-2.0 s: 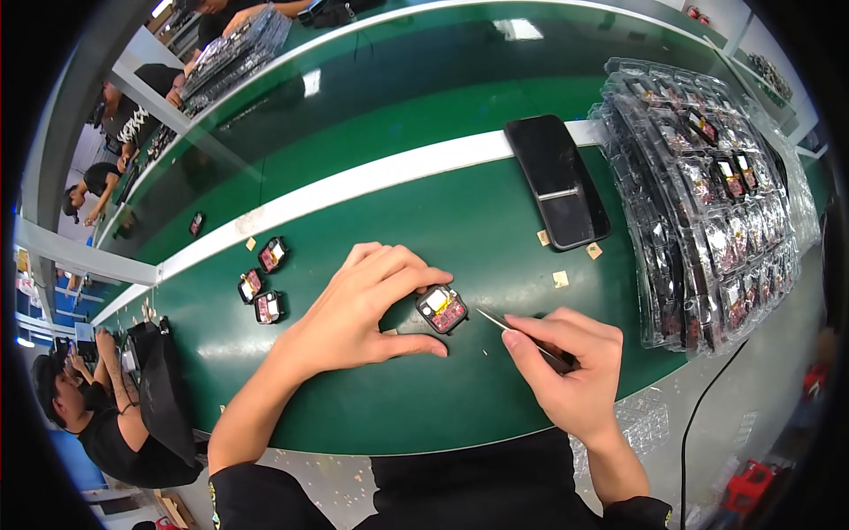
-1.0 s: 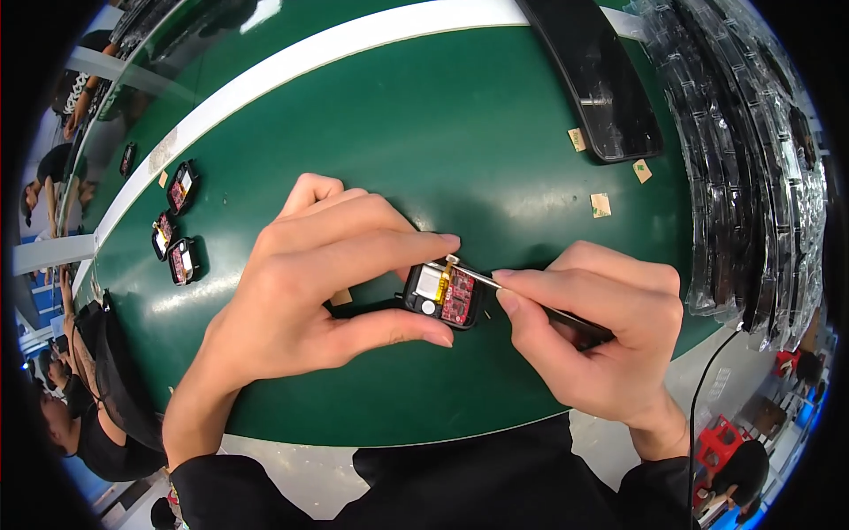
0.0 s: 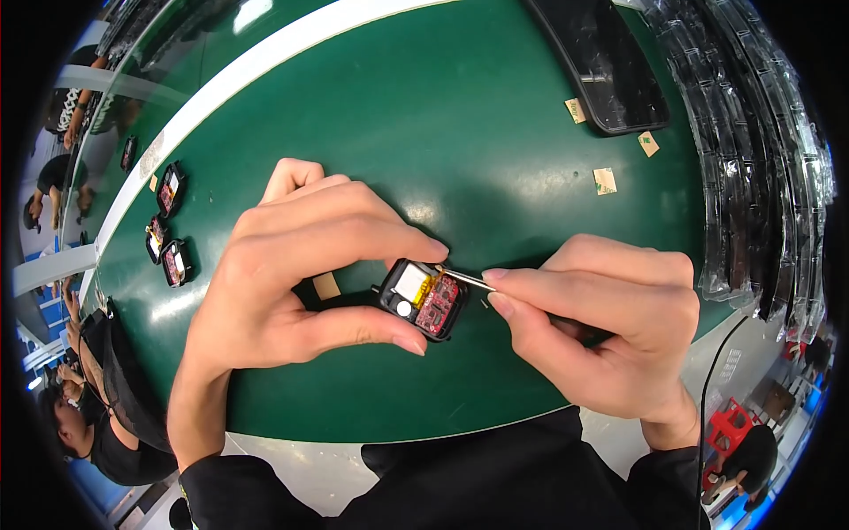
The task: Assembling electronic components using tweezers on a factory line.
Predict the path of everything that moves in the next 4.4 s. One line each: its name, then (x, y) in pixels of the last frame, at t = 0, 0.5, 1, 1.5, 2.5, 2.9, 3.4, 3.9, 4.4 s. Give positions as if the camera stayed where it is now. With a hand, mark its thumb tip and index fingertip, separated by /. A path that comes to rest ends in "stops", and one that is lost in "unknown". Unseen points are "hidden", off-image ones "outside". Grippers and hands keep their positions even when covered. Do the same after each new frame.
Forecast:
metal tweezers: (511, 294) (508, 297) (513, 303) (563, 281) (498, 255) (518, 270) (531, 267) (543, 269) (544, 304)
open black smartwatch case with red circuit board: hidden hidden hidden hidden hidden hidden (222, 89) (386, 223) (427, 283)
left hand: (411, 370)/(412, 253) (416, 371)/(412, 265) (418, 365)/(415, 266) (423, 327)/(425, 247) unknown
right hand: (516, 294)/(494, 273) (512, 296)/(488, 277) (514, 306)/(501, 286) (536, 268)/(539, 240) (491, 263)/(483, 235) (509, 270)/(507, 242) (514, 264)/(513, 238) (519, 261)/(523, 234) (529, 296)/(515, 271)

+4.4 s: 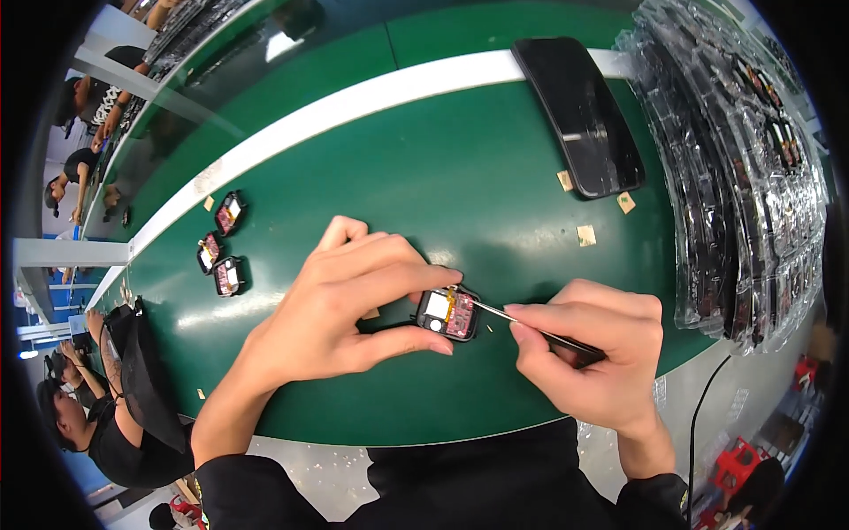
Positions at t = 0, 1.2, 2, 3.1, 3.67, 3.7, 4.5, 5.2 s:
metal tweezers: (537, 330) (512, 314) (503, 317) (543, 309) (513, 289) (513, 286) (523, 313) (531, 311)
open black smartwatch case with red circuit board: (447, 313) (443, 309) (435, 316) (437, 301) (755, 109) (767, 108) (776, 97) (776, 97)
open black smartwatch case with red circuit board: (229, 213) (229, 213) (229, 213) (229, 213) (229, 213) (229, 213) (229, 213) (396, 256)
left hand: (434, 359)/(447, 281) (434, 368)/(431, 271) (423, 377)/(426, 282) (431, 340)/(440, 270) (761, 150)/(733, 72) (773, 137)/(756, 79) (286, 123)/(278, 85) (388, 295)/(377, 207)
right hand: (526, 325)/(515, 304) (513, 322)/(509, 298) (510, 319)/(494, 302) (525, 304)/(521, 282) (508, 295)/(504, 272) (508, 292)/(504, 269) (511, 314)/(511, 294) (518, 303)/(514, 282)

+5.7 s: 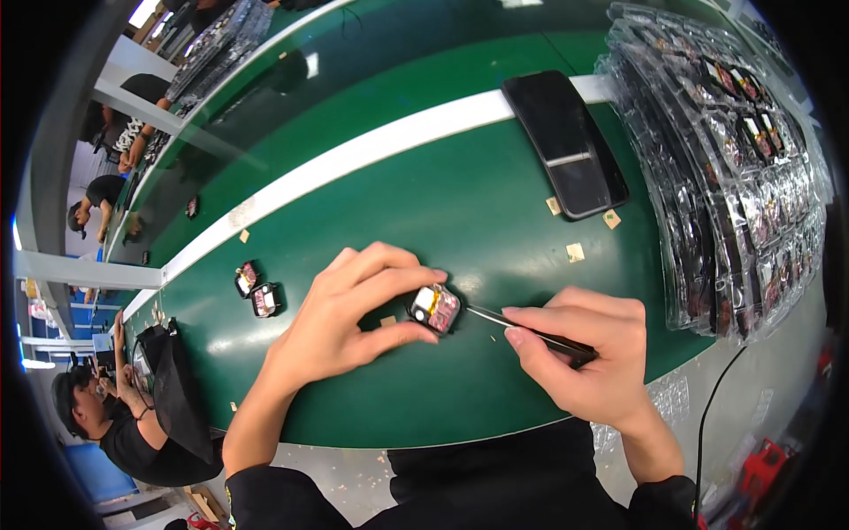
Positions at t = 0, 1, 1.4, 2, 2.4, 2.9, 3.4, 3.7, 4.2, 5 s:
metal tweezers: (531, 333) (504, 338) (508, 332) (502, 337) (503, 341) (508, 346) (536, 323) (509, 325) (499, 310) (526, 317)
open black smartwatch case with red circuit board: (435, 307) (453, 339) (453, 334) (446, 342) (447, 345) (447, 346) (447, 335) (443, 287) (773, 121) (782, 131)
left hand: (427, 345)/(436, 277) (447, 386)/(446, 305) (452, 383)/(443, 305) (439, 393)/(439, 312) (441, 392)/(443, 317) (440, 390)/(442, 321) (441, 359)/(451, 308) (453, 322)/(448, 246) (779, 142)/(780, 105) (265, 169)/(264, 143)
right hand: (522, 327)/(513, 307) (510, 345)/(506, 327) (513, 337)/(497, 315) (509, 345)/(493, 324) (509, 347)/(491, 329) (508, 352)/(504, 345) (524, 319)/(520, 299) (500, 325)/(498, 301) (494, 313)/(488, 291) (508, 319)/(506, 298)

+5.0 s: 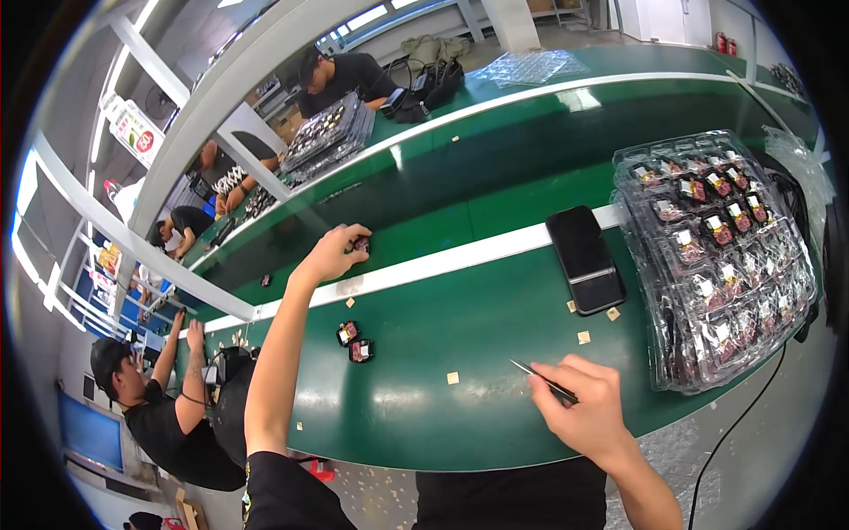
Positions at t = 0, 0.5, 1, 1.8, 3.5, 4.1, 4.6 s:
metal tweezers: (545, 382) (553, 381) (553, 383) (535, 393) (530, 396) stops
open black smartwatch case with red circuit board: (358, 245) (481, 366) (487, 365) (496, 394) (489, 395) stops
left hand: (366, 257)/(368, 235) (465, 379)/(499, 345) (477, 394)/(479, 346) (485, 423)/(494, 372) (480, 421)/(485, 377) stops
right hand: (533, 382)/(533, 367) (542, 377)/(541, 362) (544, 381)/(542, 366) (536, 396)/(526, 384) (539, 400)/(523, 385) stops

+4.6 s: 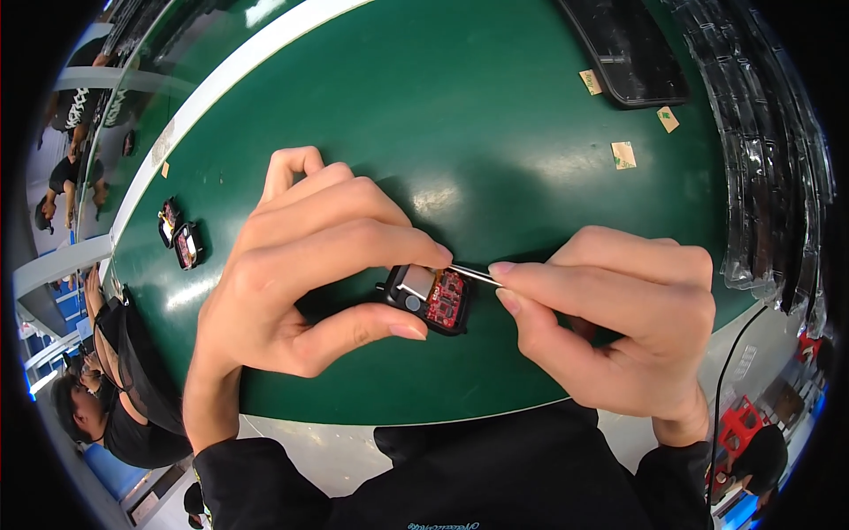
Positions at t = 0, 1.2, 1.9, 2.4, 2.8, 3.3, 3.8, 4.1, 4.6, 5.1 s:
metal tweezers: (517, 288) (533, 265) (495, 240) (536, 266) (538, 265) (558, 256) (564, 282) (555, 288) (525, 272) (526, 264)
open black smartwatch case with red circuit board: (431, 295) (438, 216) hidden hidden hidden hidden hidden hidden hidden hidden
open black smartwatch case with red circuit board: hidden hidden hidden hidden (161, 102) (387, 198) (422, 234) (439, 263) stops
left hand: (427, 361)/(412, 255) (449, 270)/(446, 130) unknown
right hand: (535, 292)/(507, 269) (517, 265)/(510, 227) (492, 246)/(480, 214) (521, 264)/(519, 238) (518, 260)/(520, 231) (533, 253)/(532, 221) (542, 273)/(538, 245) (531, 278)/(520, 256) (524, 277)/(518, 252) (532, 277)/(526, 245)

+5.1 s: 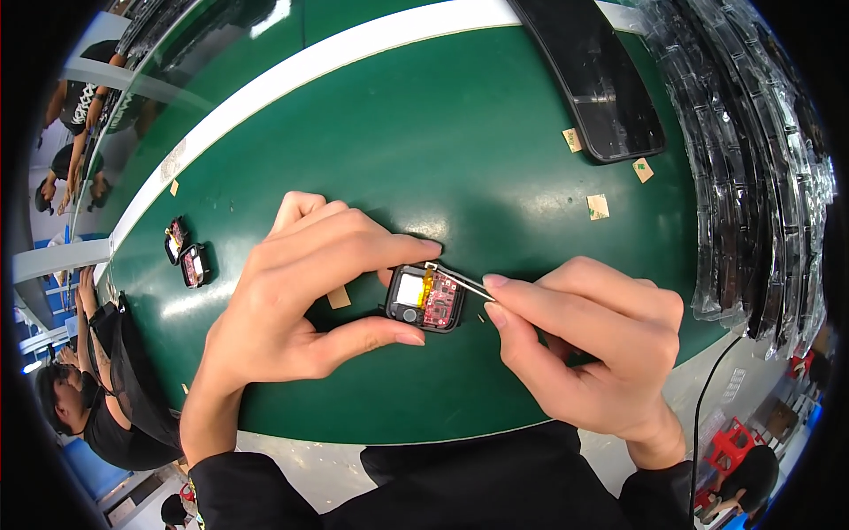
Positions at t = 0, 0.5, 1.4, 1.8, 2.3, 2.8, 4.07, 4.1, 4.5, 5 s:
metal tweezers: (504, 302) (494, 299) (497, 312) (498, 312) (536, 309) (517, 303) (529, 295) (528, 297) (534, 290) (538, 299)
open black smartwatch case with red circuit board: (424, 298) (423, 303) (419, 314) (416, 312) (413, 301) (454, 284) hidden hidden hidden hidden
open black smartwatch case with red circuit board: (176, 240) (176, 240) (176, 240) (176, 240) (176, 240) (176, 240) (176, 240) (183, 241) (208, 192) (396, 193)
left hand: (417, 361)/(415, 253) (410, 361)/(407, 258) (413, 375)/(407, 282) (414, 375)/(404, 281) (402, 346)/(408, 264) (464, 317)/(468, 204) (192, 213)/(161, 200) (193, 224)/(159, 218) (249, 176)/(226, 167) (398, 257)/(395, 160)
right hand: (510, 313)/(504, 286) (499, 307)/(493, 284) (503, 311)/(483, 292) (503, 313)/(480, 294) (520, 304)/(516, 282) (489, 304)/(484, 276) (508, 294)/(505, 270) (508, 293)/(507, 269) (516, 282)/(514, 261) (518, 289)/(520, 265)

